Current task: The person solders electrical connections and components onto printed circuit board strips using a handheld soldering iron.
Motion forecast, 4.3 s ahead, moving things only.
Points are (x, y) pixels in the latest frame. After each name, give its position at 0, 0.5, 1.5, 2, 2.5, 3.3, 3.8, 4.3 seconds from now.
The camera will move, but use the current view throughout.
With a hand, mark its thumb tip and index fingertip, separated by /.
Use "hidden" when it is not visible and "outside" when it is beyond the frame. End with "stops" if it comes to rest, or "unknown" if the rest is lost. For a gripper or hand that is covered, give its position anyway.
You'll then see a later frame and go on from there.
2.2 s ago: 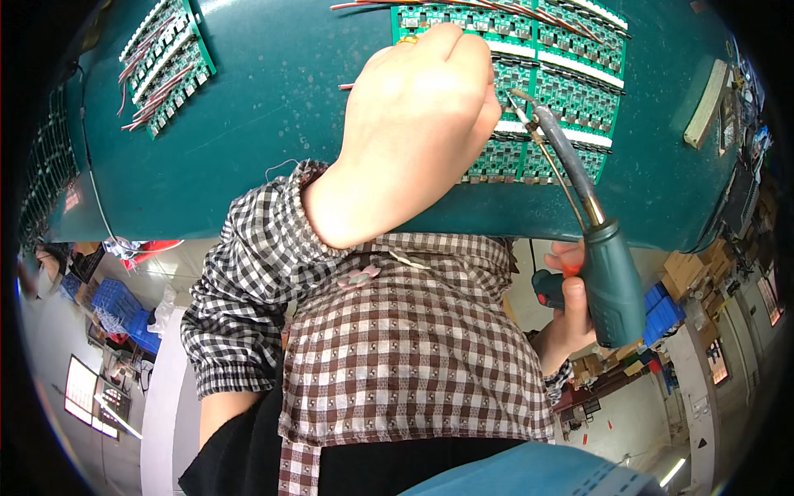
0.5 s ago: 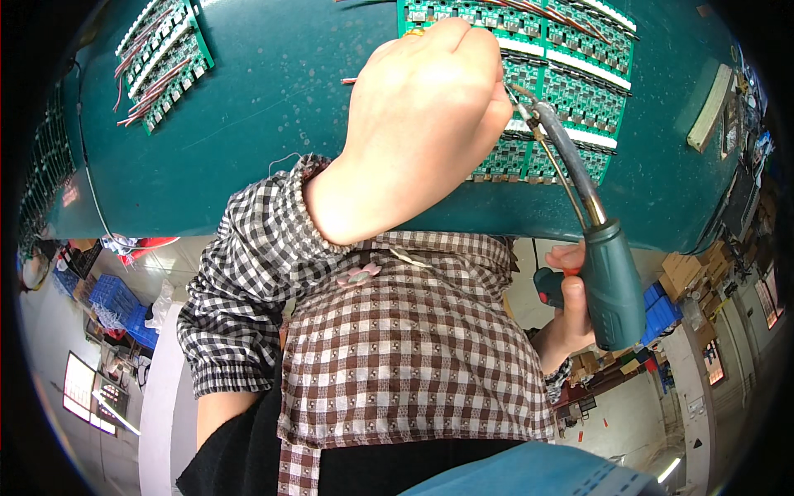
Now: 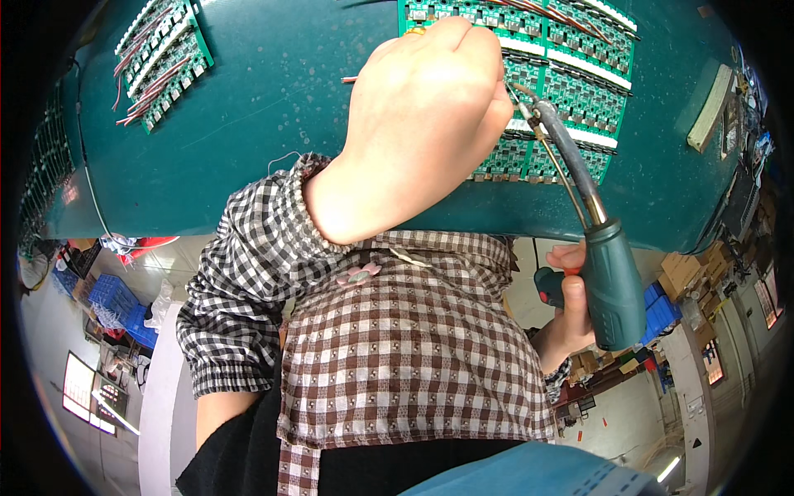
green soldering gun: (605, 242) (606, 243) (677, 192) (675, 181) (677, 157) (679, 134) (678, 135) (675, 146)
left hand: (486, 82)/(480, 81) (487, 83)/(481, 78) outside outside outside outside outside outside
right hand: (572, 274)/(579, 248) (570, 274)/(576, 250) (678, 216)/(660, 181) (674, 205)/(655, 170) (679, 172)/(659, 142) (682, 147)/(663, 123) (682, 148)/(662, 122) (679, 161)/(659, 134)

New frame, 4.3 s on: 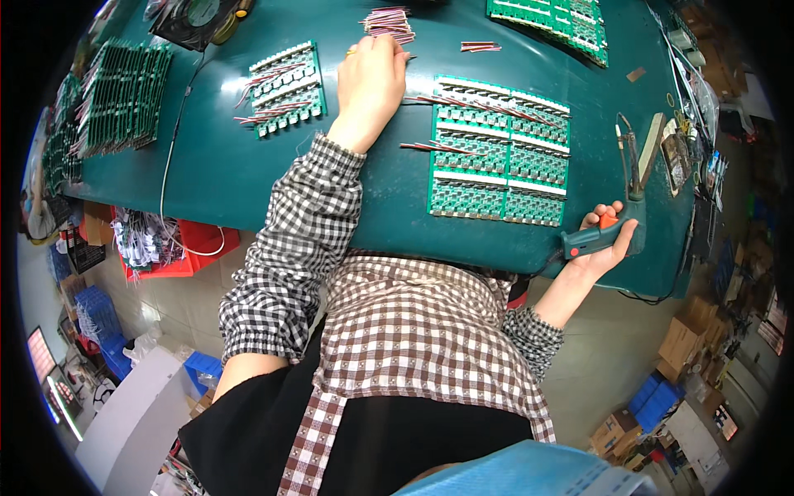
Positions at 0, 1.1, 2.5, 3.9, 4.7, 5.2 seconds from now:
green soldering gun: (631, 213) (632, 234) (608, 266) (609, 255) (593, 260) (585, 255)
red and white wire lead: (409, 57) (376, 63) (376, 63) hidden hidden hidden
red and white wire lead: hidden (472, 44) (520, 171) (494, 168) (471, 164) hidden
left hand: (403, 57)/(397, 54) (462, 47)/(456, 42) (545, 180)/(545, 174) (474, 167)/(480, 162) (462, 162)/(464, 160) (461, 160)/(464, 158)
right hand: (636, 224)/(618, 208) (634, 252)/(615, 229) (607, 291)/(584, 262) (609, 281)/(586, 255) (590, 286)/(577, 264) (578, 282)/(565, 266)

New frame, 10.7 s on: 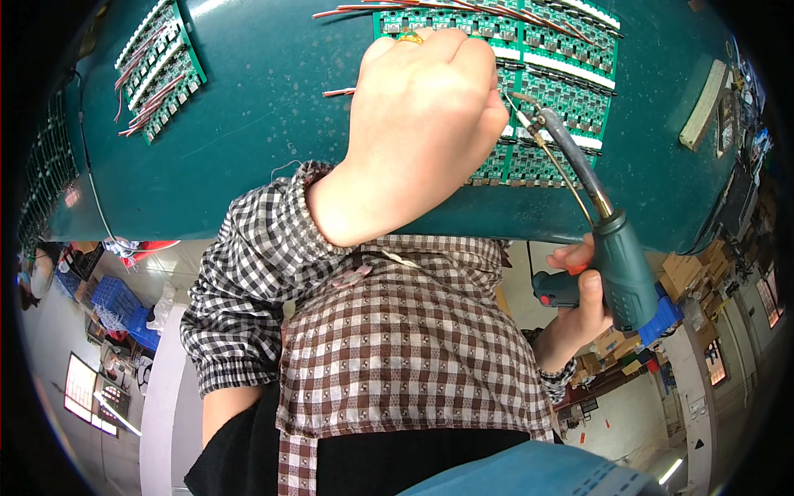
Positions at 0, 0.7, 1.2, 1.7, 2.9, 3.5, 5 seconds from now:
green soldering gun: (612, 233) (611, 231) (609, 229) (614, 232) (661, 212) (664, 220) (664, 248)
left hand: (473, 85)/(475, 88) (473, 86)/(475, 86) (475, 85)/(474, 85) (474, 87)/(473, 87) outside outside (488, 87)/(487, 83)
right hand: (587, 273)/(596, 233) (591, 271)/(594, 232) (588, 267)/(592, 231) (593, 272)/(598, 233) (661, 237)/(640, 203) (662, 245)/(642, 209) (654, 284)/(641, 236)

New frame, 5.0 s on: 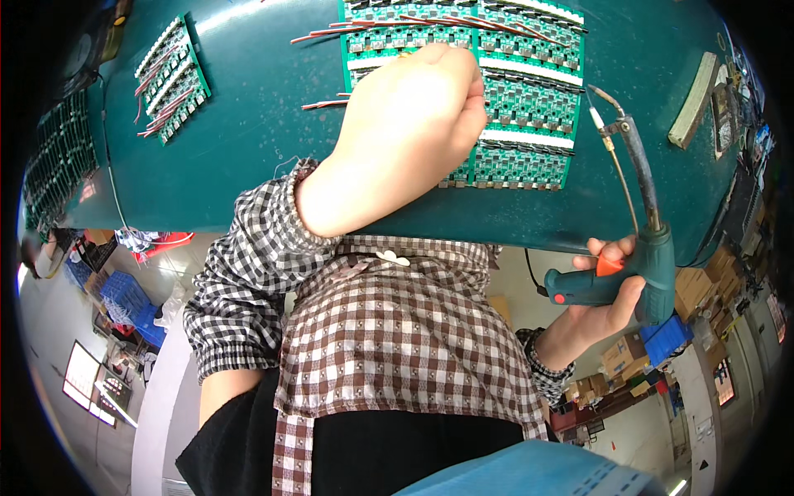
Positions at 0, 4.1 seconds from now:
green soldering gun: (653, 246) (610, 231)
right hand: (642, 283)/(629, 235) (586, 268)/(593, 234)

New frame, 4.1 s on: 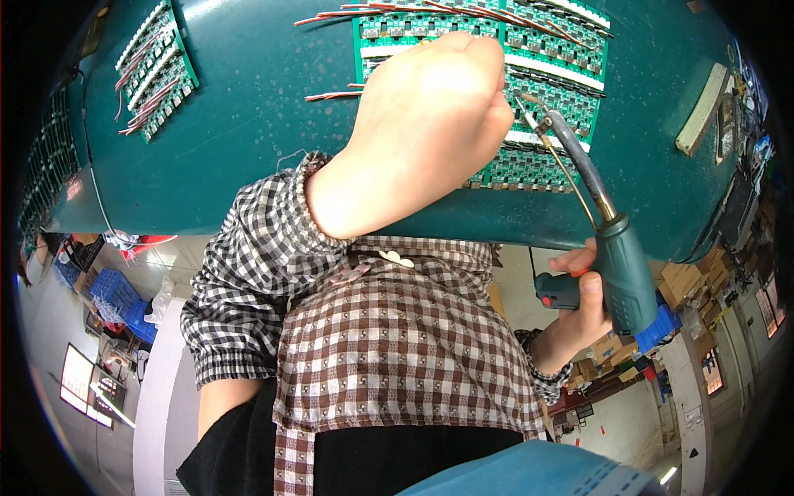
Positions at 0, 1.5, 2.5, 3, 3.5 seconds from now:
green soldering gun: (615, 237) (723, 240) (592, 247) (583, 242) (581, 242)
right hand: (591, 274)/(598, 238) (716, 233)/(715, 230) (571, 288)/(579, 245) (561, 283)/(571, 241) (558, 281)/(571, 243)

